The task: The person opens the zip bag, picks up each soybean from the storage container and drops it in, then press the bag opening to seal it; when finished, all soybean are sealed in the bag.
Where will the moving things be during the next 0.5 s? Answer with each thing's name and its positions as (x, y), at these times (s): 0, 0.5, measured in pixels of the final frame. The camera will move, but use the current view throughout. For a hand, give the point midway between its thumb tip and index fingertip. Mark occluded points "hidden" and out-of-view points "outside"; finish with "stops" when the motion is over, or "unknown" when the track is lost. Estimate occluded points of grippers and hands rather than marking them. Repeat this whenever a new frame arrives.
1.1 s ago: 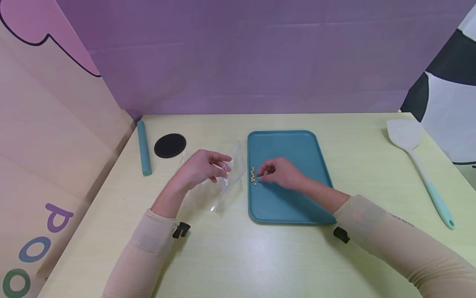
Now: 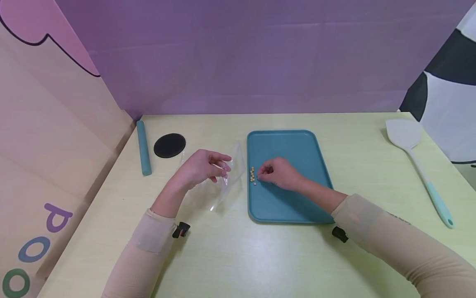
small yellow soybean: (258, 176) (254, 166)
right hand: (267, 177) (263, 167)

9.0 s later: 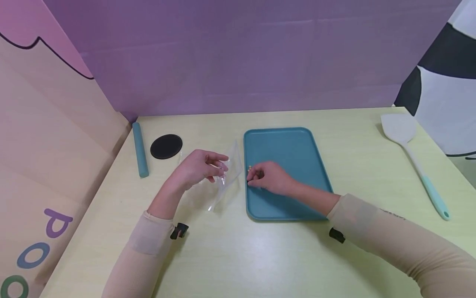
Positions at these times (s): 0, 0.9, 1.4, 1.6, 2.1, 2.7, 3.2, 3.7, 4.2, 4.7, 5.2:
small yellow soybean: (248, 181) (250, 180) (241, 161) (239, 165) hidden hidden hidden hidden hidden hidden hidden
small yellow soybean: hidden hidden hidden hidden (249, 179) (249, 179) (249, 178) (249, 179) (249, 177) (246, 167) (241, 165)
right hand: (257, 181) (258, 180) (250, 162) (248, 166) (252, 165) (257, 174) (258, 177) (258, 179) (258, 177) (255, 168) (250, 165)

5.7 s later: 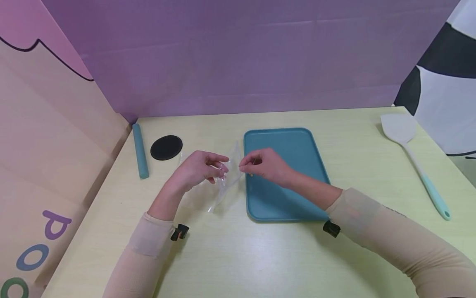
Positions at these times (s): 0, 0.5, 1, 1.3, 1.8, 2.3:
right hand: (250, 168) (258, 167) (259, 174) (260, 176) (261, 176) (260, 169)

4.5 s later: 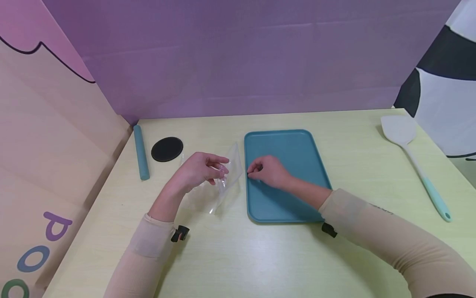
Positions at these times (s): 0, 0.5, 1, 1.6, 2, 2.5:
small yellow soybean: (248, 174) (249, 175) (249, 170) (240, 164) (238, 167) hidden
right hand: (257, 174) (258, 176) (258, 171) (249, 165) (247, 167) (257, 163)

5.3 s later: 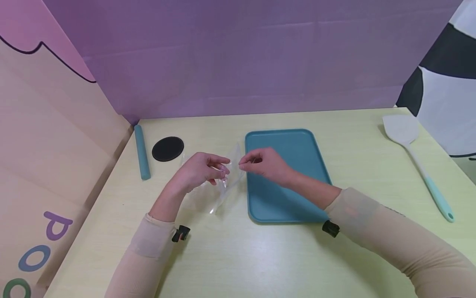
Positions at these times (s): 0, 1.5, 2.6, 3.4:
right hand: (249, 165) (260, 171) (259, 175) (256, 165)

